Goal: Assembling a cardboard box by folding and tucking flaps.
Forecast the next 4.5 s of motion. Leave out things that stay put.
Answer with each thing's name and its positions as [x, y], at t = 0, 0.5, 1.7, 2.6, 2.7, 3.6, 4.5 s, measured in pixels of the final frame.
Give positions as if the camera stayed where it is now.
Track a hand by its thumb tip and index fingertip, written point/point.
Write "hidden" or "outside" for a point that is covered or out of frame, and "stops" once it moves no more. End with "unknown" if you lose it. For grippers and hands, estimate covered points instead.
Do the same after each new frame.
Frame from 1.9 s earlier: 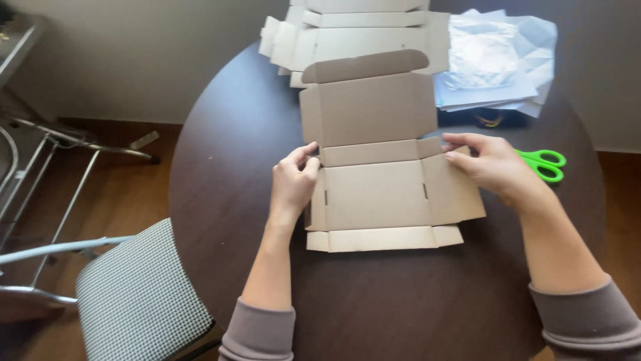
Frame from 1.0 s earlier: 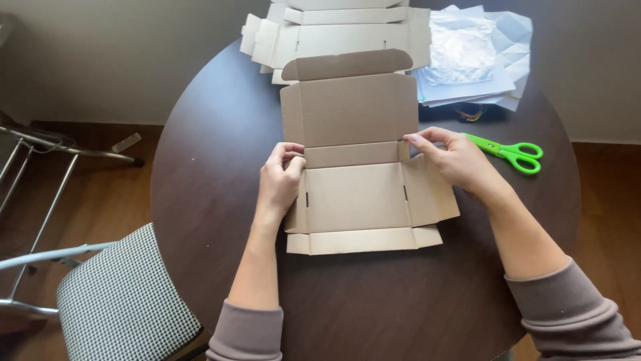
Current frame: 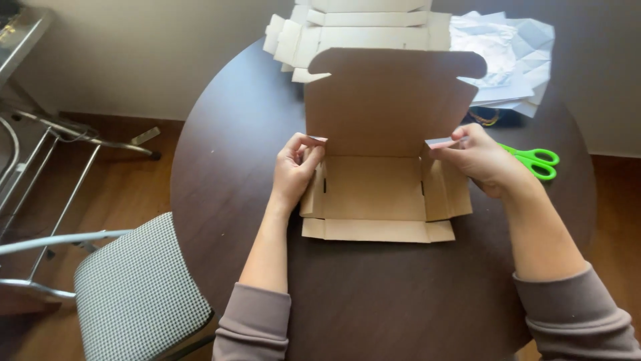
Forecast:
brown cardboard mailer box: [377, 152] [378, 152] [382, 133] [387, 122] [385, 119] [396, 132] [391, 127]
left hand: [322, 148]/[320, 147] [324, 146]/[321, 120] [345, 135]/[332, 144] [353, 140]/[331, 114] [335, 133]/[327, 114] [347, 118]/[339, 133] [354, 116]/[348, 134]
right hand: [433, 148]/[454, 138] [428, 139]/[425, 109] [427, 132]/[437, 109] [408, 122]/[436, 98] [410, 129]/[434, 102] [431, 132]/[445, 127] [430, 128]/[455, 108]

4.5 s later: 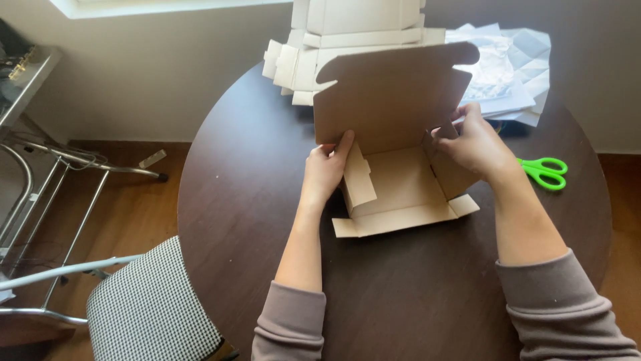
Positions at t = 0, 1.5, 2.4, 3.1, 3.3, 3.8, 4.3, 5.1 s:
brown cardboard mailer box: [391, 145] [352, 171] [348, 179] [341, 174] [340, 175] [343, 171] [345, 174] [346, 176]
left hand: [352, 137]/[348, 153] [313, 197]/[322, 196] [306, 200]/[313, 204] [305, 201]/[312, 205] [307, 200]/[312, 205] [309, 202]/[313, 206] [310, 201]/[314, 205] [312, 206]/[315, 208]
right hand: [430, 145]/[453, 123] [515, 91]/[430, 107] [400, 254]/[407, 188] [385, 246]/[393, 244] [376, 247]/[383, 240] [431, 168]/[459, 146] [432, 166]/[440, 158] [421, 151]/[433, 148]

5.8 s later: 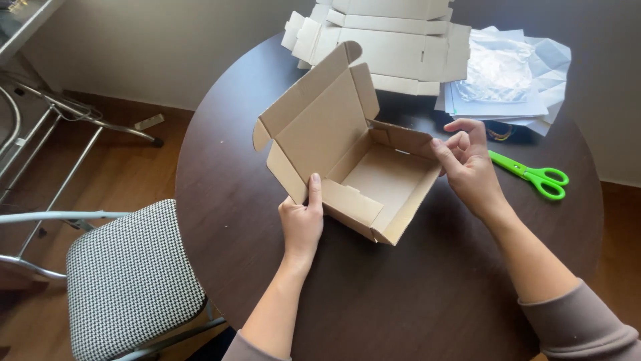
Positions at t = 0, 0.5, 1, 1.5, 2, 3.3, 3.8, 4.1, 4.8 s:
brown cardboard mailer box: [351, 155] [352, 156] [358, 159] [358, 158] [360, 151] [360, 154] [360, 156] [365, 160] [363, 165]
left hand: [319, 177]/[320, 182] [319, 174]/[317, 183] [321, 163]/[323, 183] [320, 159]/[319, 175] [311, 160]/[314, 177] [316, 168]/[316, 184] [320, 167]/[320, 181] [326, 168]/[325, 180] [327, 169]/[325, 185]
right hand: [438, 143]/[445, 129] [435, 154]/[416, 135] [434, 154]/[410, 146] [426, 174]/[412, 160] [352, 251]/[357, 215] [397, 201]/[426, 156] [450, 164]/[449, 148] [440, 166]/[436, 147] [414, 181]/[419, 151]

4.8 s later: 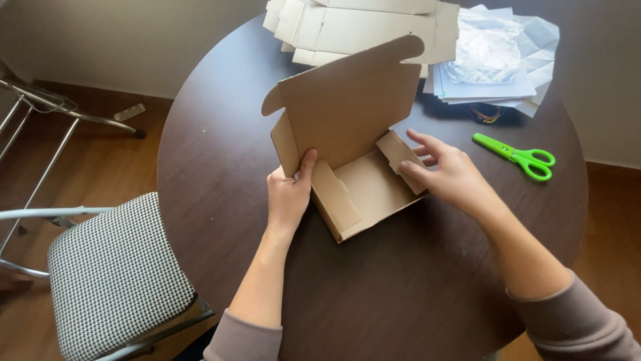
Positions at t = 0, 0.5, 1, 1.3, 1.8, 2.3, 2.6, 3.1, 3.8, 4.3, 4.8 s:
brown cardboard mailer box: [351, 152] [360, 148] [360, 139] [368, 143] [370, 144] [370, 143] [383, 145] [390, 149] [395, 149] [399, 140] [390, 147]
left hand: [314, 158]/[313, 174] [317, 137]/[308, 149] [333, 181]/[305, 159] [334, 183]/[307, 159] [309, 178]/[306, 181] [330, 175]/[304, 152] [311, 169]/[305, 186] [336, 191]/[342, 196] [393, 183]/[394, 156] [404, 184]/[379, 146] [351, 168]/[323, 177]
right hand: [402, 167]/[407, 136] [404, 165]/[411, 160] [415, 160]/[421, 157] [416, 168]/[427, 163] [414, 180]/[430, 171] [420, 176]/[425, 175] [428, 172]/[435, 169] [434, 178]/[435, 184] [409, 185]/[406, 143] [436, 182]/[436, 182] [431, 180]/[445, 175]

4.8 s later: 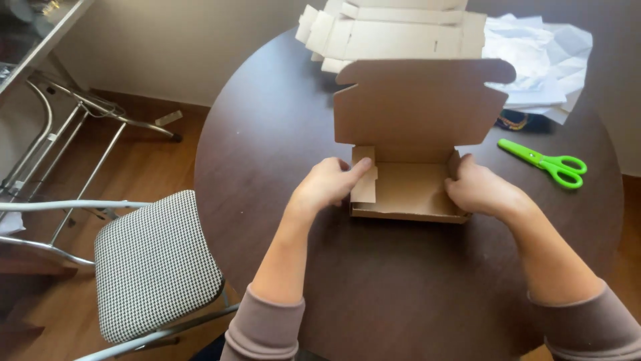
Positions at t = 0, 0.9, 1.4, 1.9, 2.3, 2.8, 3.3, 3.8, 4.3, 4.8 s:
brown cardboard mailer box: [411, 150] [403, 154] [389, 152] [372, 149] [378, 150] [376, 149] [381, 151] [382, 151] [382, 146] [379, 144]
left hand: [371, 167]/[345, 177] [354, 184]/[350, 189] [341, 186]/[330, 165] [330, 183]/[320, 169] [334, 184]/[327, 168] [338, 164]/[330, 171] [330, 166]/[330, 164] [327, 156]/[332, 153] [335, 161]/[311, 144] [333, 154]/[328, 144]
right hand: [452, 184]/[467, 180] [446, 174]/[465, 170] [434, 177]/[446, 168] [415, 173]/[429, 168] [425, 182]/[430, 171] [425, 169]/[430, 155] [436, 157]/[424, 154] [436, 162]/[428, 158] [434, 164]/[449, 135] [428, 168]/[444, 143]

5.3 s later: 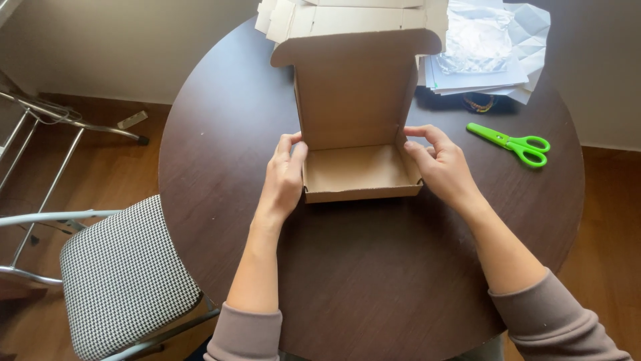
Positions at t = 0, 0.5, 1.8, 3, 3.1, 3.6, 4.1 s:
brown cardboard mailer box: [356, 130] [367, 129] [377, 135] [376, 138] [375, 137] [379, 136] [377, 132]
left hand: [298, 150]/[307, 143] [353, 212]/[315, 134] [341, 146]/[325, 144] [338, 130]/[329, 136] [337, 130]/[329, 134] [341, 127]/[305, 98] [343, 127]/[305, 97]
right hand: [412, 147]/[405, 134] [433, 125]/[415, 124] [465, 151]/[436, 109] [431, 136]/[424, 127] [432, 133]/[428, 122] [425, 133]/[445, 102] [421, 136]/[451, 100]

